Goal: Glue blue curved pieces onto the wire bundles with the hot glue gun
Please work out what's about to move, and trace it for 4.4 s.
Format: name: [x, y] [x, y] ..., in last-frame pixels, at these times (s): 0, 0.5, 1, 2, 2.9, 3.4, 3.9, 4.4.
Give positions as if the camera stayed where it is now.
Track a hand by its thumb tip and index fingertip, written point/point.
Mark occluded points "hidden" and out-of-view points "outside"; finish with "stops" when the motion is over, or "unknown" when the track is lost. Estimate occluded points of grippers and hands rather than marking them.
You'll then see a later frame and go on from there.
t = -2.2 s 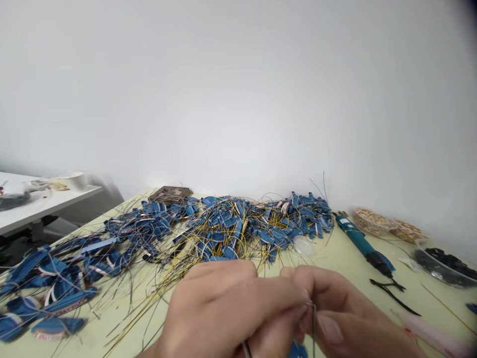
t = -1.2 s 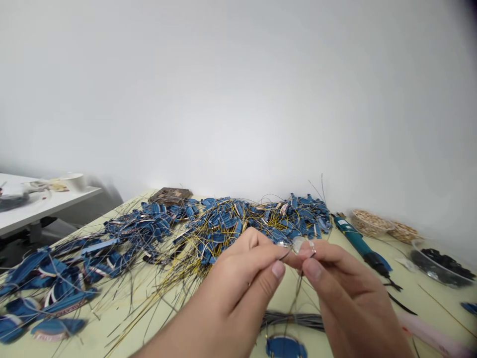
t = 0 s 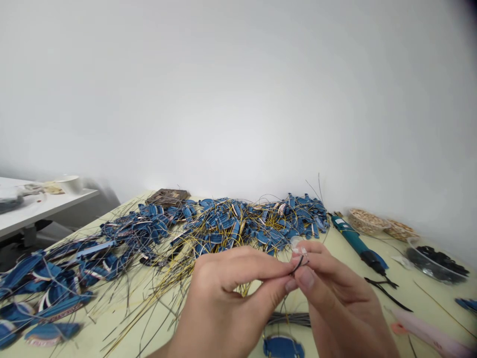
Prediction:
thin grey wires with white connectors: [298, 263] [296, 264] [284, 272] [289, 279] [292, 282] [293, 283] [317, 273] [347, 351]
left hand: [294, 278]/[313, 281] [288, 281]/[307, 280] [282, 272]/[289, 264] [283, 283]/[301, 270] [281, 288]/[302, 277] [275, 287]/[300, 271] [312, 293]/[302, 296] outside
right hand: [298, 274]/[301, 266] [295, 274]/[292, 264] [279, 288]/[278, 285] [285, 293]/[277, 289] [285, 294]/[278, 286] [286, 296]/[279, 288] [313, 274]/[311, 273] [349, 329]/[359, 339]

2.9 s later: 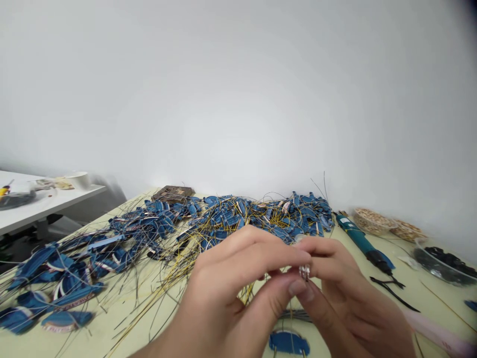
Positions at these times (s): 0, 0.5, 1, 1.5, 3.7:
thin grey wires with white connectors: [304, 272] [305, 274] [329, 265] [363, 338] hidden
left hand: [294, 278]/[315, 268] [288, 277]/[313, 262] [325, 284]/[314, 287] outside [317, 289]/[311, 278]
right hand: [296, 286]/[290, 277] [297, 287]/[290, 279] [325, 266]/[323, 264] [365, 317]/[375, 327] outside

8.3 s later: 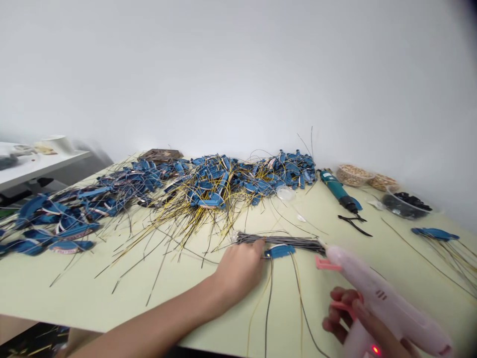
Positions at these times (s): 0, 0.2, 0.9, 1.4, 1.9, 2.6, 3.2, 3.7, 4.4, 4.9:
pink hot glue gun: hidden hidden [344, 290] [356, 288] [360, 280] [334, 269] [340, 276] [332, 270] [330, 269] [336, 271]
blue curved piece with yellow and grey leads: [280, 252] [280, 252] [280, 252] [280, 252] [277, 249] [271, 250] [266, 244] stops
thin grey wires with white connectors: [257, 258] [252, 282] [275, 323] [266, 300] [264, 266] [258, 261] stops
left hand: [257, 259]/[260, 253] [243, 279]/[250, 281] [273, 311]/[271, 317] [267, 300]/[266, 300] [265, 267]/[264, 262] [258, 261]/[265, 257] [259, 265]/[262, 260] [260, 267]/[262, 263] [257, 267]/[263, 260] [258, 266]/[264, 258]

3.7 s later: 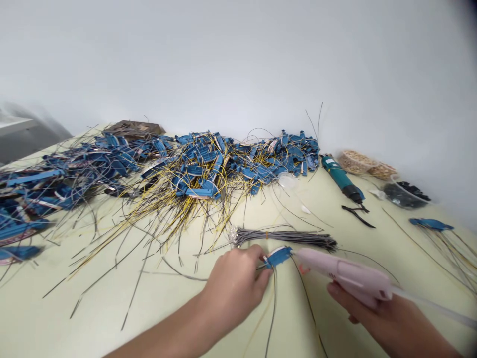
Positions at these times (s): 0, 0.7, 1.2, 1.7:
right hand: [330, 285]/[346, 310] [328, 283]/[331, 295] [332, 282]/[327, 276] [336, 290]/[330, 274]

